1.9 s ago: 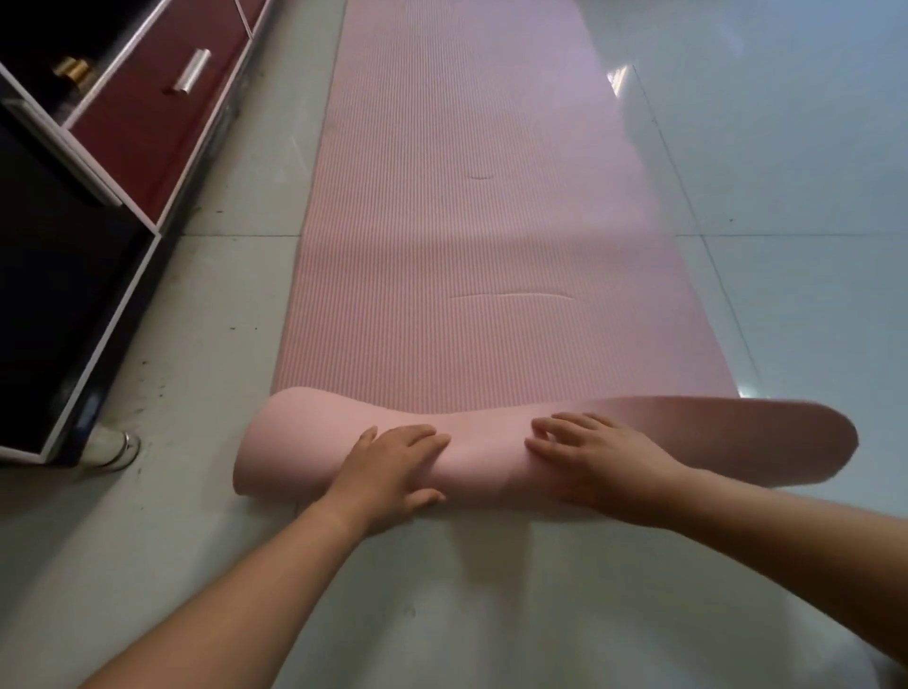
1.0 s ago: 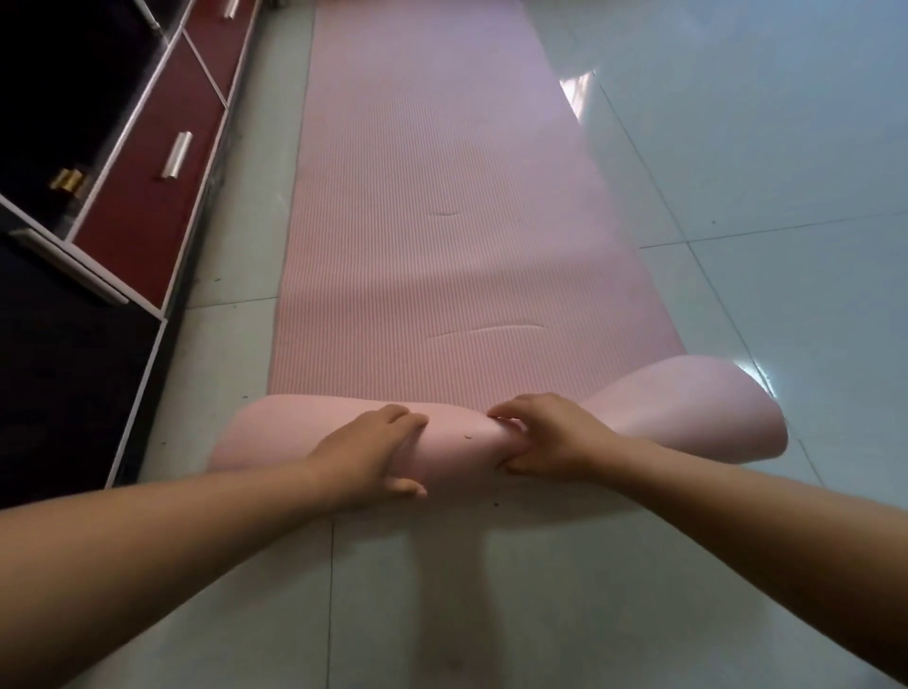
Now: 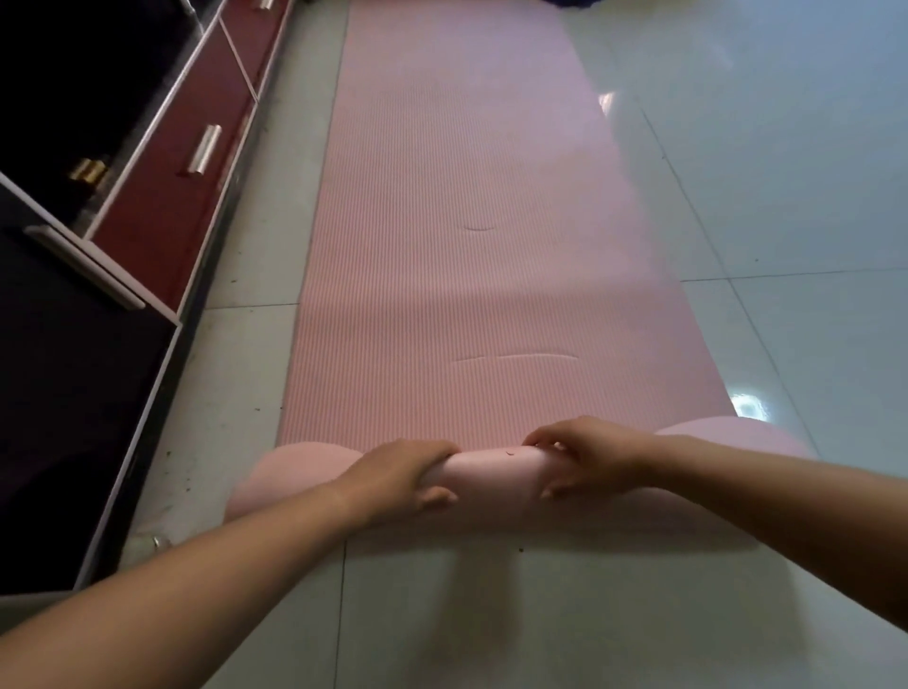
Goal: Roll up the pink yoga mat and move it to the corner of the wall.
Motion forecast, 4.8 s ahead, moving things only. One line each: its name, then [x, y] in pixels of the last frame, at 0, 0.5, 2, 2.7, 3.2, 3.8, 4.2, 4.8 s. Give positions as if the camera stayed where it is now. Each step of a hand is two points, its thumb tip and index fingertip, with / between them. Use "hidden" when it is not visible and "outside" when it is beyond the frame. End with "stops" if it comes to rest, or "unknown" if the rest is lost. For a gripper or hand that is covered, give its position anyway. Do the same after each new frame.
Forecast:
pink yoga mat: [490, 305] [491, 296] [513, 257] [454, 222] [453, 213] [501, 188] [493, 176] [460, 166]
left hand: [460, 492]/[463, 449] [457, 466]/[458, 427] [434, 395]/[450, 348] [453, 345]/[470, 301] [446, 324]/[465, 300] [454, 317]/[467, 252] [449, 277]/[458, 232] [457, 270]/[465, 214]
right hand: [538, 490]/[522, 441] [533, 470]/[523, 427] [512, 410]/[501, 332] [502, 381]/[499, 310] [514, 368]/[504, 291] [506, 281]/[495, 235] [486, 294]/[479, 235] [476, 291]/[477, 219]

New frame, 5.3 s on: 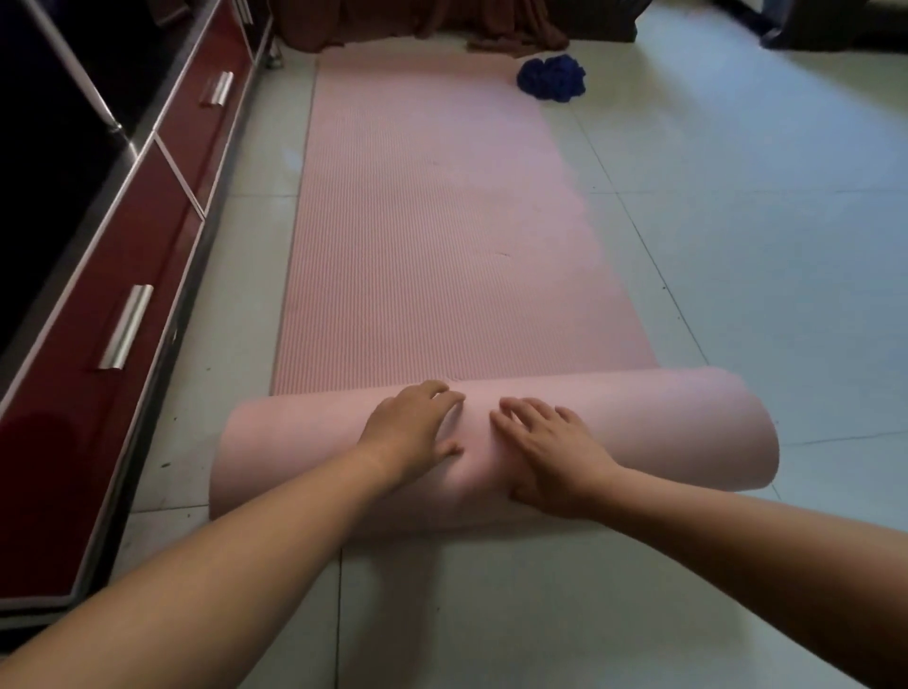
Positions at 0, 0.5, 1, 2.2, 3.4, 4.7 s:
pink yoga mat: [465, 334] [511, 279] [503, 266] [456, 217] [431, 190] [480, 156]
left hand: [467, 440]/[464, 387] [456, 408]/[452, 336] [444, 347]/[450, 301] [445, 285]/[432, 260] [453, 243]/[444, 226] [440, 203]/[441, 167]
right hand: [505, 487]/[491, 402] [496, 352]/[499, 326] [483, 364]/[489, 305] [492, 297]/[487, 251] [487, 276]/[479, 219] [489, 226]/[481, 171]

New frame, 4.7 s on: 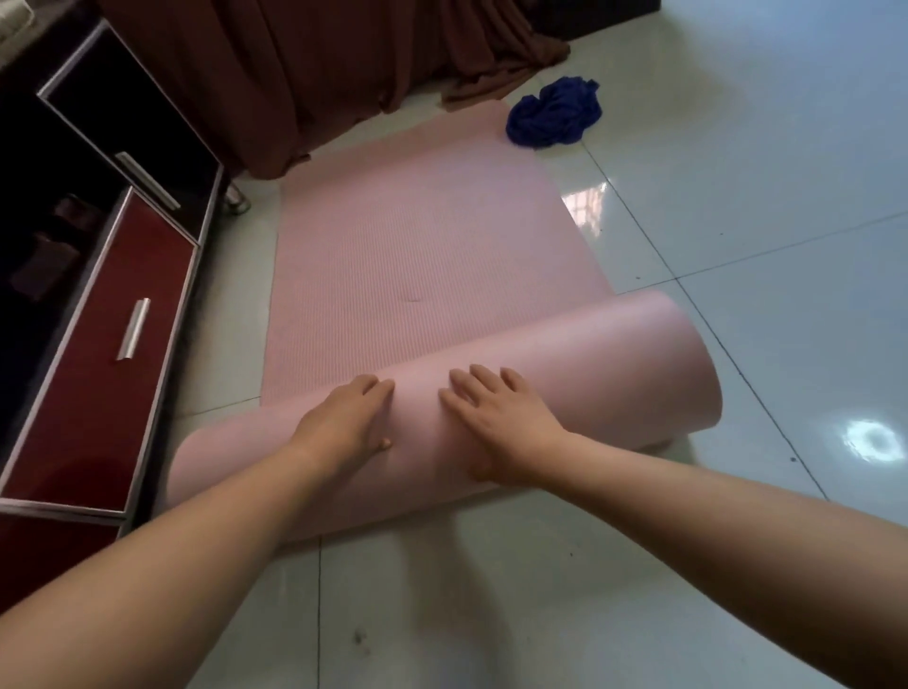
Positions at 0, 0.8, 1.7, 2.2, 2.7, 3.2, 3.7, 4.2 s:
pink yoga mat: [440, 348] [367, 320] [411, 256] [386, 261] [352, 249] [373, 221] [407, 202] [376, 198]
left hand: [394, 438]/[391, 373] [388, 417]/[386, 336] [374, 345]/[360, 280] [369, 327]/[362, 271] [358, 279]/[357, 256] [353, 287]/[339, 245] [351, 286]/[350, 235] [345, 243]/[344, 198]
right hand: [469, 463]/[443, 379] [441, 403]/[443, 347] [401, 292]/[417, 261] [412, 333]/[406, 264] [395, 324]/[388, 259] [384, 253]/[388, 218] [386, 229]/[411, 213] [401, 248]/[398, 197]

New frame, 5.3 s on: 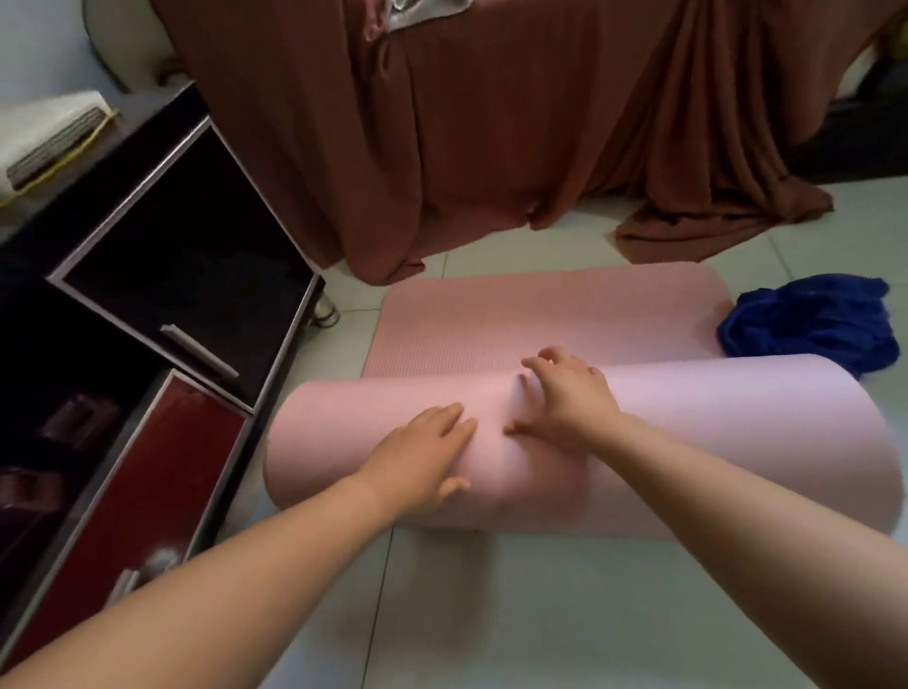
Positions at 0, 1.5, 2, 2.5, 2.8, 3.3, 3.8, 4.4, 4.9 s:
pink yoga mat: [567, 412] [525, 339] [574, 313] [541, 303] [507, 292] [505, 278] [557, 253] [538, 246] [522, 246]
left hand: [473, 476]/[478, 409] [476, 376]/[474, 317] [487, 331]/[488, 281] [490, 300]/[495, 266] [493, 309]/[495, 261] [492, 277]/[494, 236] [520, 274]/[523, 221] [527, 257]/[533, 209] [491, 241]/[493, 213]
right hand: [501, 424]/[522, 362] [514, 344]/[533, 293] [516, 342]/[532, 285] [525, 317]/[536, 265] [521, 284]/[548, 250] [540, 295]/[543, 236] [539, 250]/[548, 211] [565, 270]/[568, 213] [526, 266]/[526, 213]

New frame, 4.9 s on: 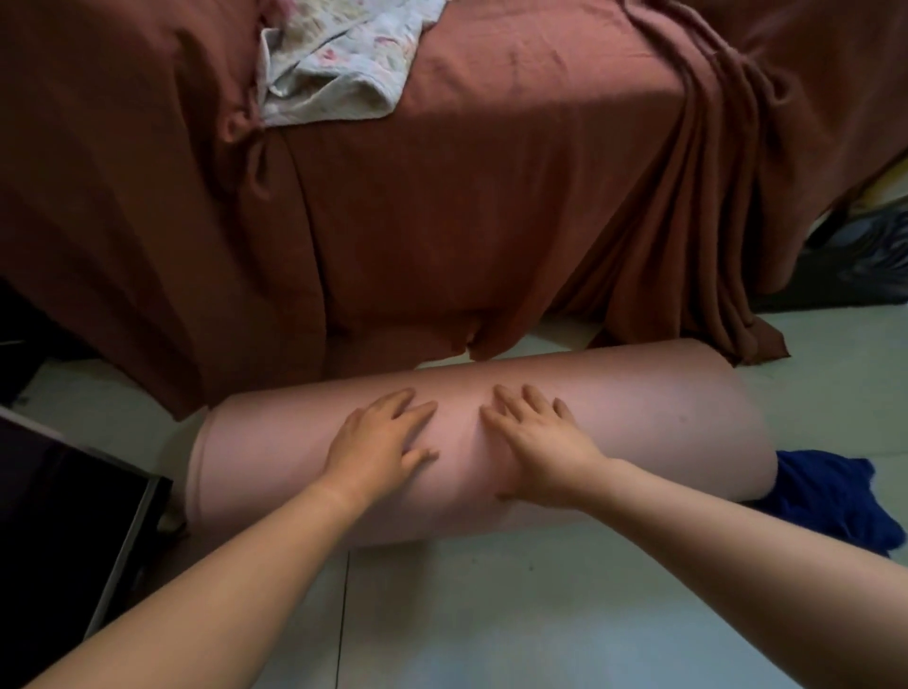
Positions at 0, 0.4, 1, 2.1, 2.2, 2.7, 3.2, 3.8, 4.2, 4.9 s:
pink yoga mat: [482, 449] [487, 445] [454, 451] [475, 420] [496, 404] outside hidden hidden hidden hidden
left hand: [437, 441]/[435, 390] [376, 443]/[373, 398] [259, 483]/[226, 435] [241, 417]/[192, 379] [239, 395]/[187, 352] outside unknown
right hand: [492, 489]/[483, 398] [408, 484]/[414, 393] [363, 482]/[371, 393] [395, 443]/[415, 363] [408, 435]/[433, 353] [646, 28]/outside unknown

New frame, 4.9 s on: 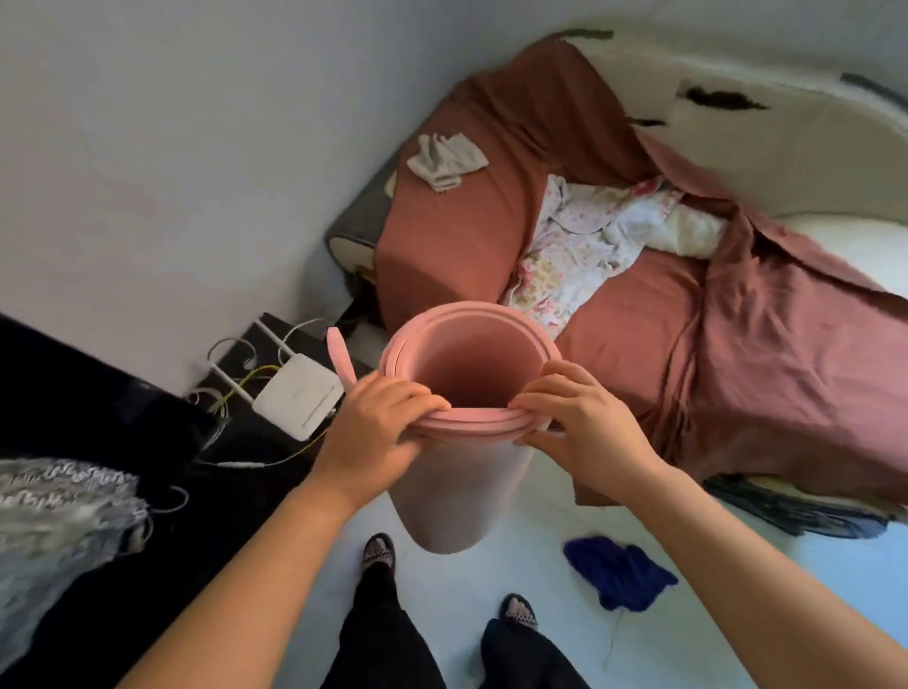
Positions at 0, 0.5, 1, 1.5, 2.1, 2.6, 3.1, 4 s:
pink yoga mat: [461, 426] [373, 639] outside hidden hidden hidden hidden hidden
left hand: [423, 434]/[447, 405] [348, 675]/[326, 628] outside unknown
right hand: [515, 446]/[511, 407] [432, 603]/[398, 566] outside unknown

